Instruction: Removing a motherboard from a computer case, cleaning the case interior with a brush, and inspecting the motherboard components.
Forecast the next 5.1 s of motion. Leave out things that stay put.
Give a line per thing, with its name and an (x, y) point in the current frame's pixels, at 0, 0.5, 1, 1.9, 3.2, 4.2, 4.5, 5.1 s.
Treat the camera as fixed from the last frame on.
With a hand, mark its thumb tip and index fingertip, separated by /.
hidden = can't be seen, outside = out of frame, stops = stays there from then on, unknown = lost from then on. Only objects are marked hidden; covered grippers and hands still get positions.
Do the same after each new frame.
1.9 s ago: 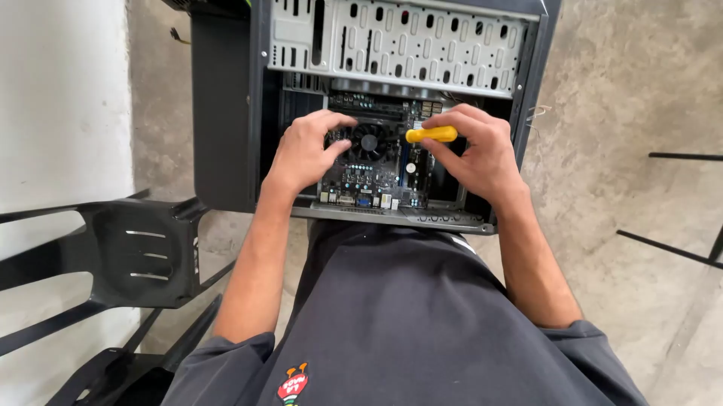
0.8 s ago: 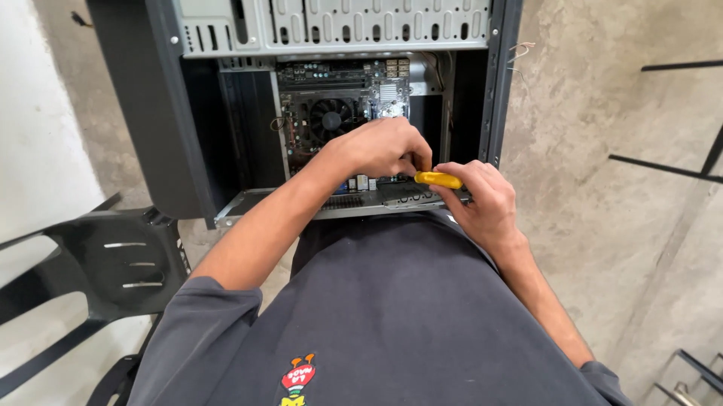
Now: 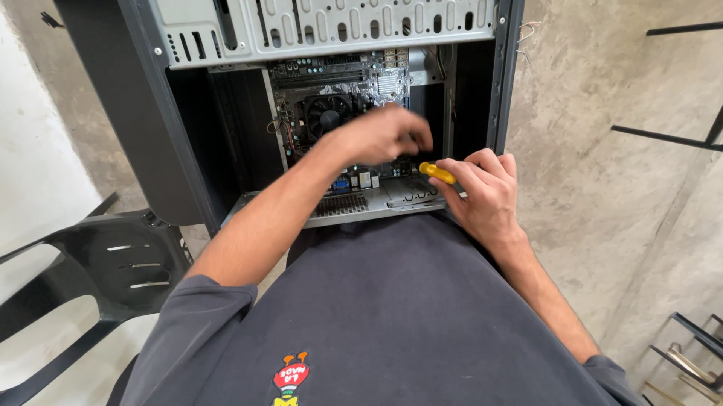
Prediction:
yellow-handled screwdriver: (434, 171) (440, 168) (438, 170) (441, 170) (427, 184) (423, 188) (417, 178) (414, 180)
motherboard with cooling fan: (339, 113) (353, 125) stops
left hand: (416, 149)/(429, 150) (356, 84)/(365, 55) (368, 89)/(361, 47) (344, 83)/(376, 47) (358, 81)/(376, 47) (357, 82)/(372, 52) (356, 84)/(372, 52) (347, 87)/(370, 56)
right hand: (435, 173)/(437, 162) (441, 168)/(447, 162) (438, 168)/(445, 162) (441, 169)/(448, 162) (426, 182)/(433, 178) (435, 179)/(425, 186) (415, 177)/(451, 188) (439, 176)/(434, 181)

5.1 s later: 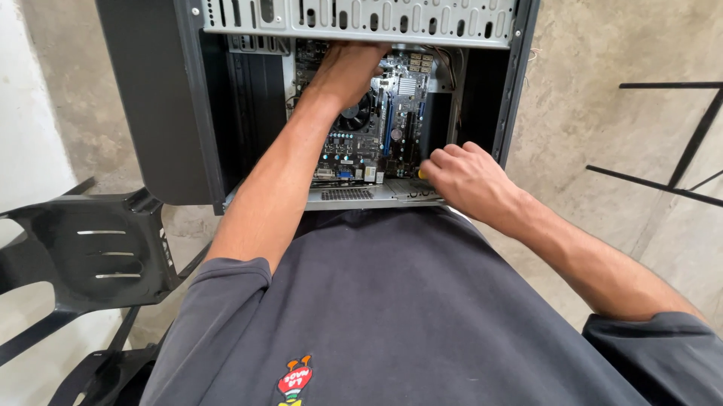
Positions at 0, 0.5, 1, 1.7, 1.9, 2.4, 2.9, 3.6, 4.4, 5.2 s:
yellow-handled screwdriver: (423, 174) (428, 164) (463, 125) (261, 89) (265, 90) (252, 100) stops
motherboard with cooling fan: (366, 117) (369, 111) (362, 113) (355, 113) (357, 114) (359, 113) (364, 115) (379, 156) (91, 112) (82, 146)
left hand: (366, 80)/(391, 53) (365, 70)/(396, 49) (384, 63)/(376, 49) (272, 127)/(262, 115) (266, 126)/(257, 123) (293, 142)/(293, 142) (296, 131)/(296, 135) (297, 212)/(289, 181) (15, 203)/outside (36, 230)/(12, 212)
right hand: (445, 175)/(440, 179) (435, 163)/(441, 163) (467, 118)/(471, 114) (411, 137)/(413, 122) (411, 132)/(431, 112) (396, 122)/(427, 102) (406, 117)/(426, 112) (460, 165)/(469, 160) (473, 96)/(522, 72) (504, 98)/(511, 108)

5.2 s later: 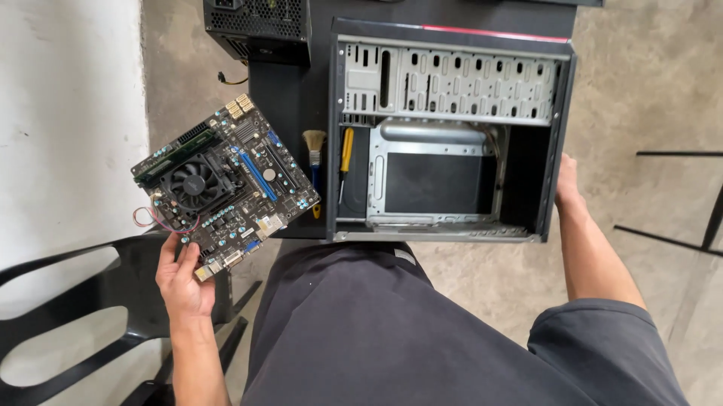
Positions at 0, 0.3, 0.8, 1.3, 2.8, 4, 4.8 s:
motherboard with cooling fan: (226, 187) (230, 201) (235, 219) (219, 189) (313, 155) stops
open computer case: (447, 135) (447, 135) (447, 135) (497, 138) (503, 157) (503, 157) (509, 140)
blue-handled paintbrush: (315, 169) (315, 169) (315, 169) (315, 169) (371, 255) (472, 184) (488, 208)
left hand: (195, 247)/(180, 233) (216, 265)/(197, 251) (228, 285)/(210, 278) (207, 254)/(186, 244) (263, 176)/(259, 160) (364, 196)/(353, 181) (420, 185)/(431, 180)
right hand: (543, 161)/(550, 169) (579, 63)/(571, 59) (607, 39)/(586, 36) (592, 169)/(597, 137) (378, 277)/(378, 256) (488, 195)/(477, 189) (502, 218)/(493, 224)

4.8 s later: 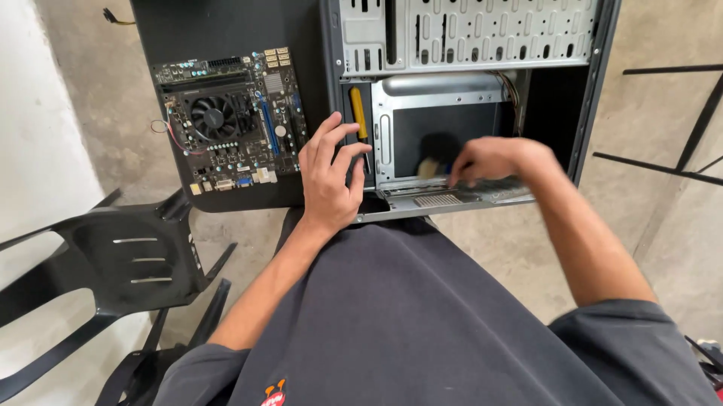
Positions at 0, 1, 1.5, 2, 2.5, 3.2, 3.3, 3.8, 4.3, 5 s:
blue-handled paintbrush: (446, 169) (491, 161) (479, 163) (483, 166) (480, 169) (484, 170) (482, 170) (485, 170) (507, 127) (493, 77)
bundle of case cables: (512, 96) (512, 96) (521, 97) (509, 96) (476, 118) (487, 74) (483, 71) hidden hidden hidden
left hand: (358, 157)/(369, 150) (364, 156)/(372, 152) (483, 105)/(489, 107) (503, 78)/(495, 78) (474, 102)/(482, 86) (478, 69)/(468, 72) (475, 58)/(464, 68) (465, 59)/(461, 49) (464, 70)/(466, 43) (440, 77)/(455, 67)
right hand: (462, 179)/(453, 185) (504, 167)/(494, 165) (493, 187)/(483, 161) (492, 190)/(493, 168) (492, 194)/(489, 172) (496, 196)/(495, 173) (495, 196)/(493, 173) (497, 195)/(496, 174) (520, 154)/(519, 130) (501, 92)/(492, 65)

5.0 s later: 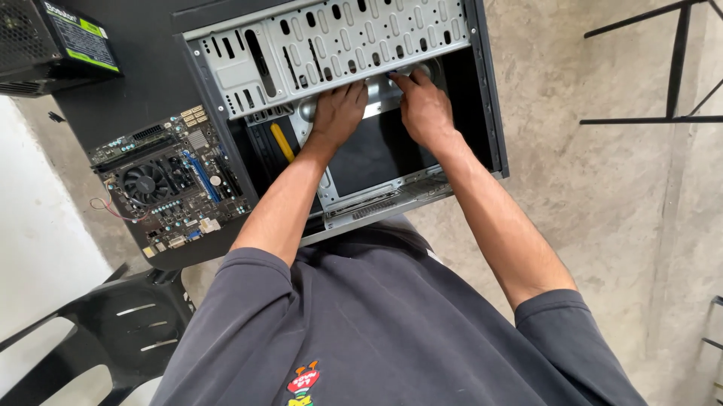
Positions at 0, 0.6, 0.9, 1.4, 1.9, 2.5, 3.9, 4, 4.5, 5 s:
motherboard with cooling fan: (168, 183) (168, 183) (168, 183) (168, 183) (168, 183) (168, 183) (163, 185) (171, 187) (155, 191) (155, 191)
open computer case: (348, 104) (348, 104) (348, 104) (348, 104) (348, 104) (375, 87) (366, 80) stops
blue-handled paintbrush: (400, 83) (397, 139) (432, 140) (441, 101) (373, 134) (369, 126) (389, 118) stops
thin red fan cable: (107, 208) (107, 208) (107, 208) (107, 208) (107, 208) (107, 208) (107, 208) (107, 208) (118, 198) (147, 190)
left hand: (354, 96)/(364, 83) (368, 102)/(367, 70) (385, 98)/(382, 63) (390, 102)/(398, 69) (272, 194)/(264, 169) (290, 209)/(255, 183) (125, 217)/(118, 206) (132, 218)/(125, 209) (97, 189)/(106, 179) (117, 182)/(118, 176)
right hand: (407, 95)/(391, 73) (409, 146)/(398, 142) (440, 146)/(437, 156) (454, 122)/(449, 127) (393, 137)/(386, 131) (395, 142)/(374, 128) (335, 136)/(347, 129) (335, 131)/(348, 125) (315, 140)/(333, 134) (181, 204)/(170, 195)

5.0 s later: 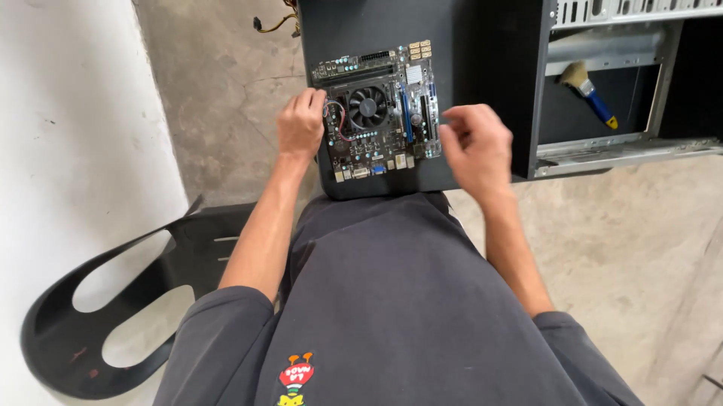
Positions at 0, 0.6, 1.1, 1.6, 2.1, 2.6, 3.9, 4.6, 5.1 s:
motherboard with cooling fan: (376, 113) (373, 109) (374, 116) (375, 116) (373, 107) (369, 85) (369, 85) (369, 109) (368, 112)
green RAM stick: (355, 76) (355, 76) (357, 76) (358, 76) (356, 65) outside hidden hidden hidden
thin red fan cable: (336, 115) (325, 119) (322, 136) stops
left hand: (318, 99)/(322, 94) (319, 111)/(315, 107) (315, 69)/(315, 67) (311, 75)/(317, 85) (316, 66)/(321, 66) (284, 62)/(283, 51) (269, 129)/(268, 125) (324, 142)/(320, 127) (327, 137)/(319, 127)
right hand: (446, 127)/(446, 115) (428, 141)/(434, 125) (401, 66)/(398, 70) (404, 65)/(400, 66) (398, 62)/(394, 56) outside (410, 52)/(408, 42) (411, 131)/(410, 125) (409, 130)/(414, 128)

